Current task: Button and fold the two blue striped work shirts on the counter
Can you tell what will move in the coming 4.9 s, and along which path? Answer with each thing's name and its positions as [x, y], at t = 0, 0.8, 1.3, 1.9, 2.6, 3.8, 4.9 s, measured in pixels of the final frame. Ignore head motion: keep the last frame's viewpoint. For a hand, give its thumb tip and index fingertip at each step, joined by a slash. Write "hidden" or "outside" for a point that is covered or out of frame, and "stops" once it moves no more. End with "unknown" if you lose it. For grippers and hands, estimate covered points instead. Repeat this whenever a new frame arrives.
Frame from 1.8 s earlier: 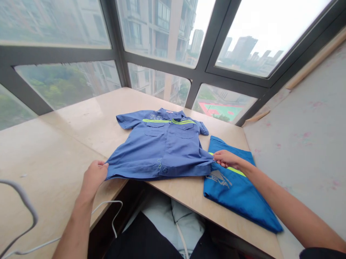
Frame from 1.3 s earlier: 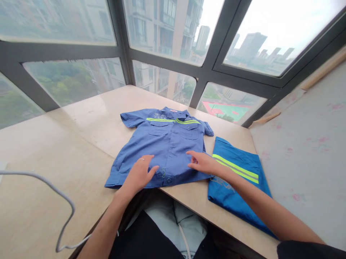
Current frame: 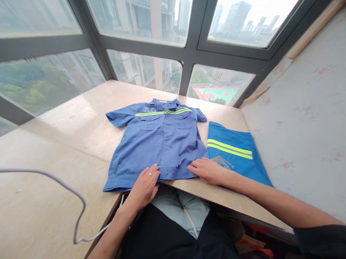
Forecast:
periwinkle blue short-sleeved work shirt with neon stripe: [161, 138] [164, 143] stops
left hand: [155, 182]/[161, 175] [164, 166]/[165, 165] [167, 164]/[166, 160] [169, 159]/[170, 162] [168, 157]/[169, 160] [167, 162]/[171, 158] [168, 162]/[171, 158]
right hand: [199, 173]/[191, 171] [180, 163]/[167, 161] [177, 161]/[174, 163] [176, 158]/[174, 161] [172, 159]/[171, 162] [172, 160]/[169, 159] [172, 158]/[169, 159]

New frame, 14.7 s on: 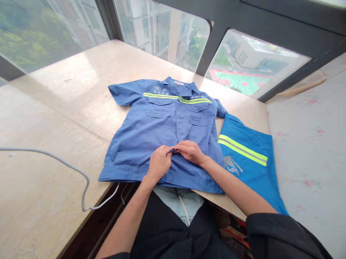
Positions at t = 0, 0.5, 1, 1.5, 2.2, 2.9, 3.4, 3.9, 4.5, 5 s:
left hand: [170, 152]/[176, 149] [170, 152]/[175, 149] [170, 152]/[176, 150] [170, 152]/[175, 150] [170, 151]/[174, 149] [168, 147]/[168, 153] [170, 146]/[170, 152] [167, 157]/[166, 148] [149, 161]/[147, 148] [138, 158]/[129, 146]
right hand: [176, 151]/[173, 150] [177, 150]/[172, 148] [177, 150]/[172, 149] [177, 150]/[171, 148] [177, 149]/[174, 145] [171, 153]/[173, 152] [172, 152]/[173, 152] [177, 158]/[178, 147] [190, 173]/[189, 154] [190, 172]/[189, 155]

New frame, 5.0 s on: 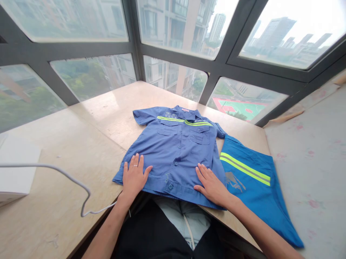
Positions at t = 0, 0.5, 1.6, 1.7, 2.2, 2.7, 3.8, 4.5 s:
left hand: [150, 166]/[143, 156] [165, 155]/[159, 146] [177, 148]/[179, 146] [178, 148]/[179, 147] [179, 145]/[180, 147] [179, 143]/[179, 145] [177, 148]/[180, 146] [178, 149]/[181, 146]
right hand: [194, 186]/[194, 169] [194, 180]/[191, 168] [188, 139]/[185, 138] [188, 142]/[182, 140] [186, 147]/[183, 147] [183, 145]/[181, 147] stops

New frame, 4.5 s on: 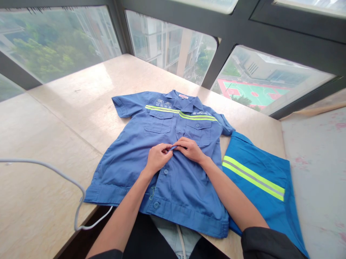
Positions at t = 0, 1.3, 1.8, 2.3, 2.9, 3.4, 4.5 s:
left hand: [170, 152]/[174, 147] [171, 150]/[173, 147] [170, 146]/[171, 147] [167, 154]/[168, 146] [165, 162]/[167, 150] [166, 164]/[164, 149] [173, 143]/[172, 135]
right hand: [176, 146]/[171, 147] [174, 148]/[175, 153] [174, 149]/[175, 151] [174, 147]/[177, 147] [172, 150]/[175, 147] [174, 188]/[174, 167] [197, 172]/[194, 179]

